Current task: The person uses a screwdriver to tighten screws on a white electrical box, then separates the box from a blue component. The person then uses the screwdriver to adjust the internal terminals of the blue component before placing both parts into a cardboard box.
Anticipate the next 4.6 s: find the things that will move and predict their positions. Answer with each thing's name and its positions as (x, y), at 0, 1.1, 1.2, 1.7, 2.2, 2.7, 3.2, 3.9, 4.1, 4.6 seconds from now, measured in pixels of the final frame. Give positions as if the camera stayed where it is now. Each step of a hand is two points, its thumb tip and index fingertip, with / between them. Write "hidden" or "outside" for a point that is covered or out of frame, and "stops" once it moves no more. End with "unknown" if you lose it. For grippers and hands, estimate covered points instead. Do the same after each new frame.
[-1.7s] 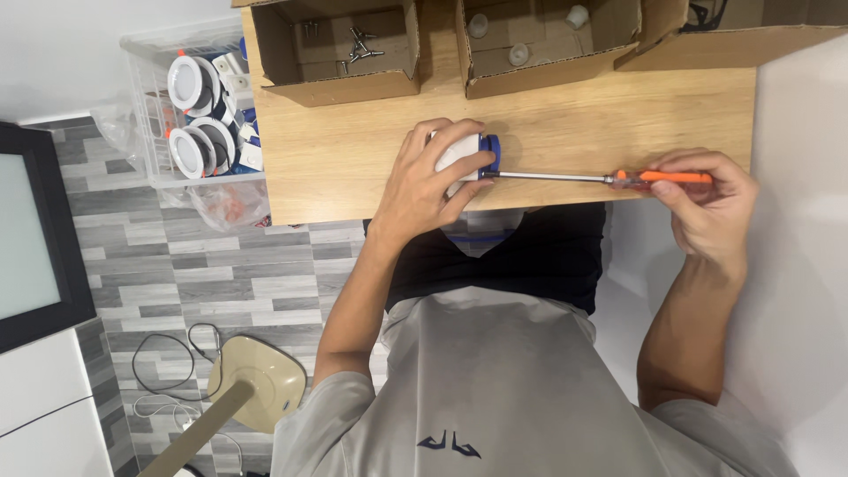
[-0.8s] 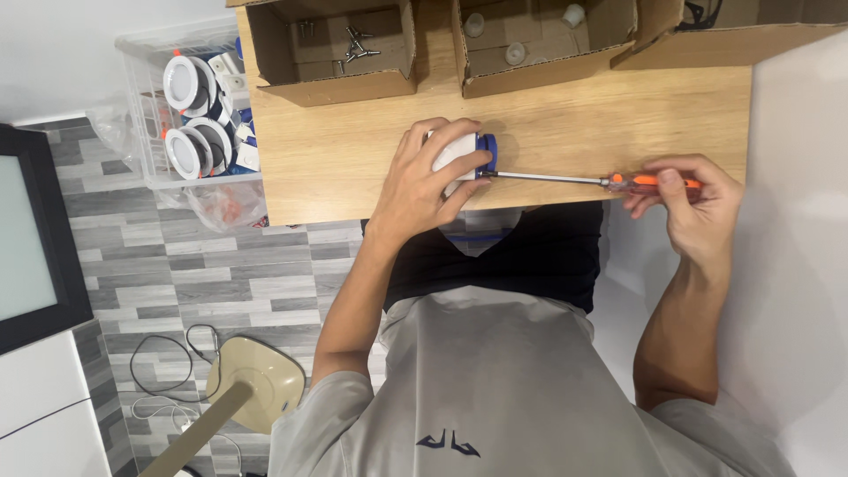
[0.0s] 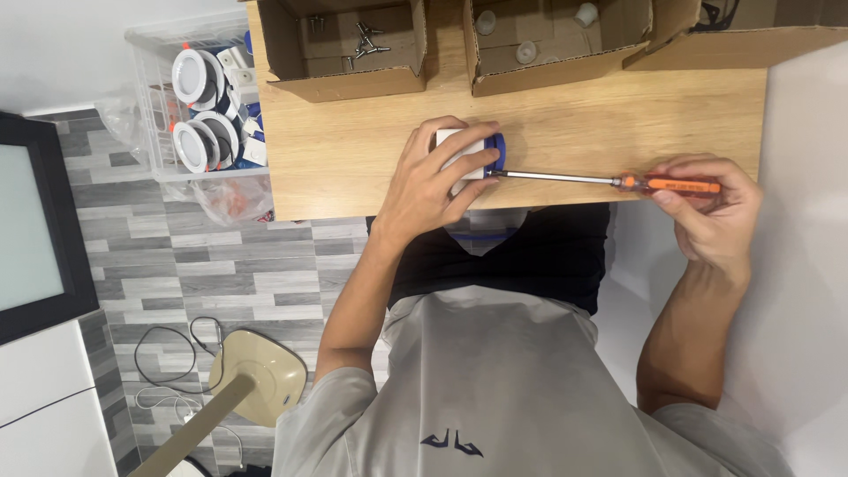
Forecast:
orange-handled screwdriver: (607, 180) (604, 182) (607, 181) (612, 181) (629, 186) (626, 196) (636, 187) (626, 173) (619, 176) (613, 179)
small metal screw: (488, 172) (488, 171) (488, 171) (488, 170) (499, 172) (384, 67) hidden hidden hidden hidden
left hand: (499, 175)/(496, 157) (482, 171)/(492, 157) (485, 170)/(493, 157) (488, 169)/(494, 158) (500, 169)/(492, 169) (382, 68)/(374, 77) (480, 163)/(461, 123) (498, 167)/(484, 143) (500, 173)/(485, 153) (497, 173)/(493, 154)
right hand: (658, 192)/(677, 176) (671, 176)/(659, 179) (669, 181)/(668, 175) (670, 189)/(675, 177) (687, 202)/(701, 194) (692, 211)/(702, 202) (722, 207)/(720, 190) (706, 186)/(703, 179) (696, 184)/(696, 180) (694, 180)/(686, 176)

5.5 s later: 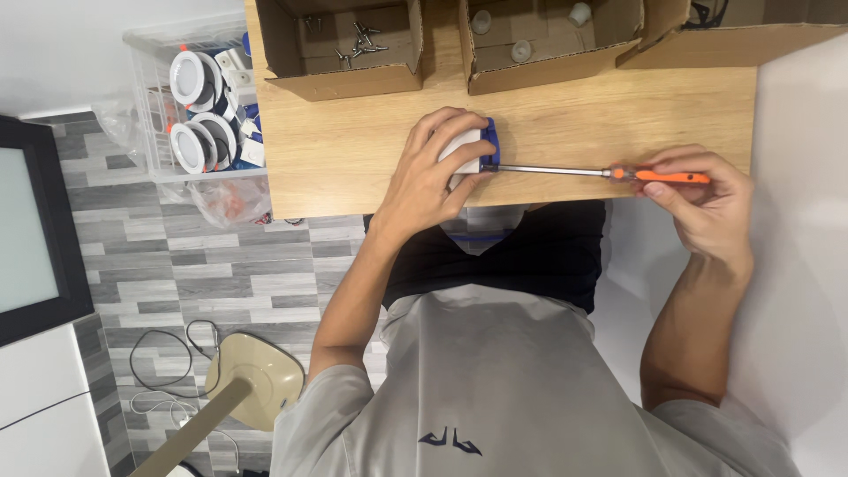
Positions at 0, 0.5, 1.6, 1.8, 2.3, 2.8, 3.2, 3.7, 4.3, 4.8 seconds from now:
right hand: (648, 186)/(660, 173) (657, 172)/(651, 168) (660, 166)/(651, 164) (653, 174)/(658, 167) (658, 165)/(651, 167) (649, 187)/(666, 157) (651, 187)/(679, 158) (652, 180)/(659, 172) (643, 186)/(658, 170) (657, 173)/(654, 170)

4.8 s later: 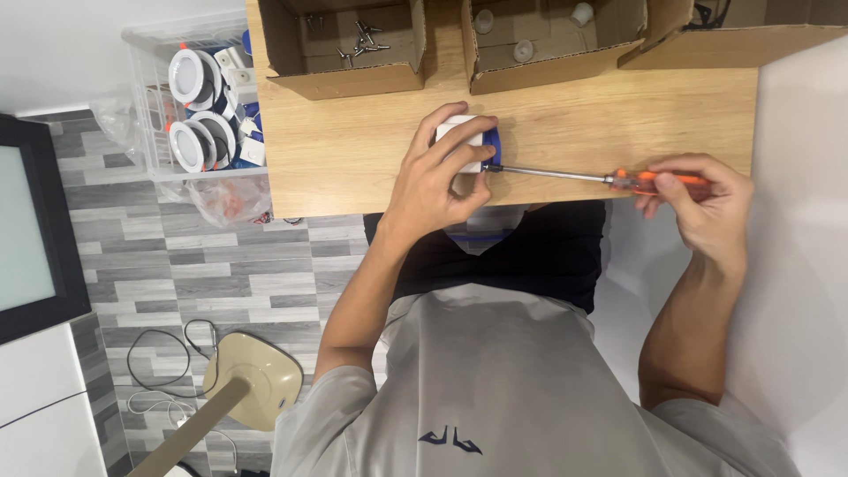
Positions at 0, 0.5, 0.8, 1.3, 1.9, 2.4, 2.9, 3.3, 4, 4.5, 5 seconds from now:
orange-handled screwdriver: (600, 178) (602, 172) (605, 177) (603, 178) (606, 180) (618, 181) (637, 162) (634, 144) (600, 120) stops
white electrical box: (458, 144) (459, 144) (459, 144) (459, 144) (458, 144) (460, 144) (465, 152) (465, 152) (468, 151) (466, 147) (450, 129)
small metal screw: (485, 167) (484, 167) (485, 168) (484, 167) (484, 166) (497, 168) (414, 73) hidden hidden hidden hidden
left hand: (479, 169)/(488, 158) (477, 168)/(488, 158) (477, 169)/(486, 158) (478, 167)/(487, 158) (482, 166)/(486, 159) (494, 165)/(490, 171) (405, 83)/(403, 83) (418, 90)/(411, 101) (476, 153)/(475, 118) (471, 152)/(476, 120) (444, 130)/(453, 104)
right hand: (658, 174)/(654, 171) (662, 182)/(666, 157) (655, 184)/(668, 175) (657, 178)/(662, 171) (659, 186)/(662, 176) (674, 197)/(679, 183) (680, 178)/(691, 171) (676, 162)/(687, 150) (612, 142)/(636, 118) (479, 190)/(484, 112) (490, 172)/(498, 100)

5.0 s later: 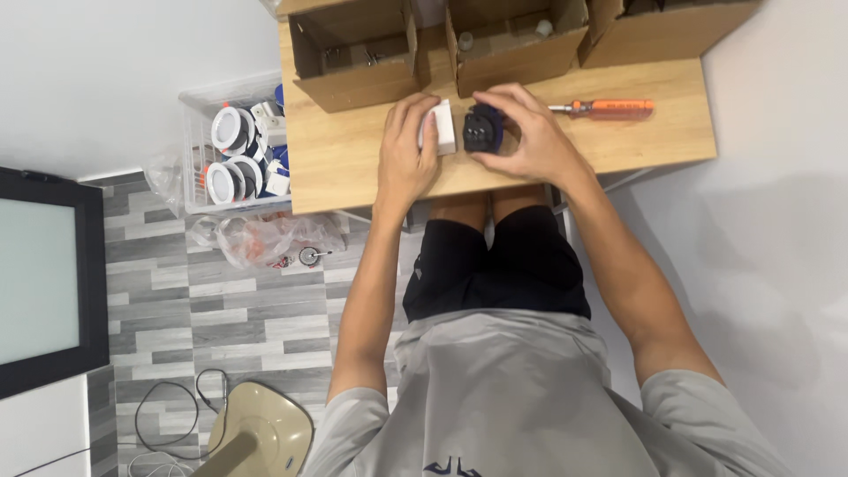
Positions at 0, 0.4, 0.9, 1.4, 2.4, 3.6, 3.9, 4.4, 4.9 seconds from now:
orange-handled screwdriver: (570, 107) (570, 107) (570, 107) (570, 107) (570, 107) (558, 114) (577, 113) outside outside
blue socket with flip lid: (482, 130) (485, 126) (489, 72) outside outside outside outside outside outside
left hand: (430, 117)/(438, 102) (425, 119)/(427, 107) (447, 50)/(488, 41) outside outside outside outside outside outside
right hand: (475, 160)/(474, 95) (473, 153)/(479, 96) (478, 110)/(495, 46) outside outside (543, 118)/(552, 110) (566, 112)/(570, 106) outside outside

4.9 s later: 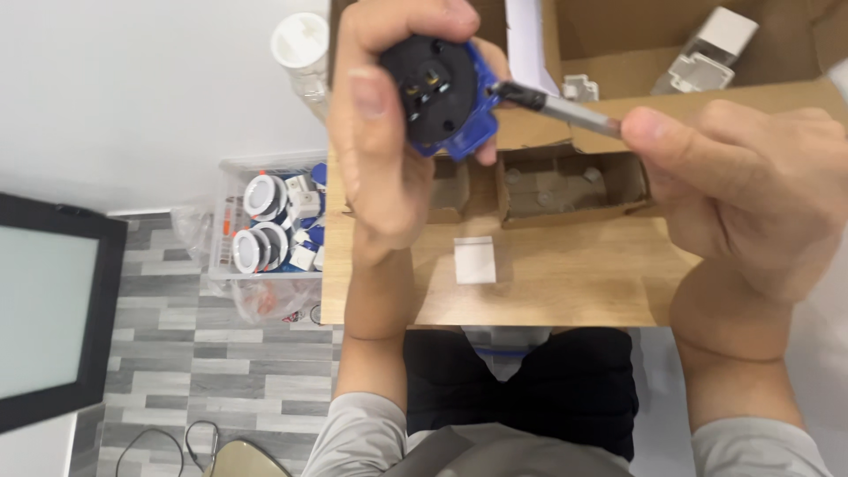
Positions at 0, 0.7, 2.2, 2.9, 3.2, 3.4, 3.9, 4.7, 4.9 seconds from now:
orange-handled screwdriver: (623, 130) (575, 87) (545, 119) (544, 127) (539, 130) (525, 128) (519, 133) (505, 114) (512, 114)
blue socket with flip lid: (440, 95) (433, 48) (399, 54) (415, 58) (406, 67) (397, 64) (383, 38) (391, 33) (397, 24)
left hand: (373, 77)/(455, 31) (370, 64)/outside (316, 95)/outside (335, 121)/outside (346, 152)/(425, 5) (314, 147)/(420, 6) (290, 113)/outside (330, 110)/outside (341, 99)/outside
right hand: (664, 120)/(638, 113) (619, 80)/(574, 77) (615, 112)/(547, 106) (579, 134)/(540, 112) (571, 144)/(535, 118) (560, 144)/(524, 120) (561, 143)/(510, 119) (572, 128)/(499, 105) (538, 137)/(504, 102)

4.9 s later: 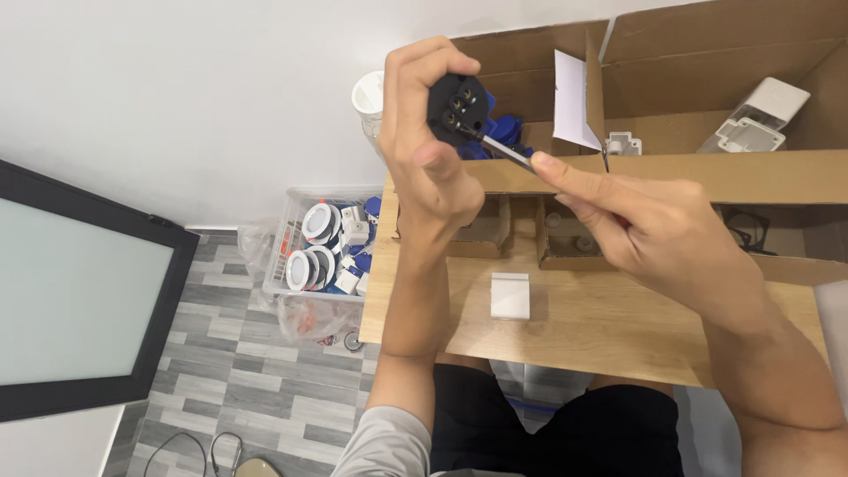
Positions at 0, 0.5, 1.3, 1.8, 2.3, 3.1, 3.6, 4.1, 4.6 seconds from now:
orange-handled screwdriver: (550, 175) (609, 157) (662, 230) (665, 230) (666, 235) (831, 158) (834, 164) (826, 174) (776, 195)
blue socket with flip lid: (458, 110) (416, 95) (528, 127) (567, 140) (598, 161) (625, 190) (622, 192) (617, 190) (611, 185)
left hand: (415, 162)/(471, 71) (411, 124)/(419, 57) (532, 172)/(527, 93) (518, 101)/(607, 77) (550, 112)/(650, 93) (603, 125)/(701, 159) (603, 125)/(703, 157) (595, 124)/(704, 133) (584, 120)/(697, 123)
right hand: (572, 196)/(543, 165) (616, 178)/(603, 136) (598, 202)/(627, 156) (574, 194)/(630, 139) (592, 202)/(619, 150) (774, 126)/(755, 202) (778, 138)/(753, 209) (767, 163)/(703, 180) (728, 205)/(679, 141)

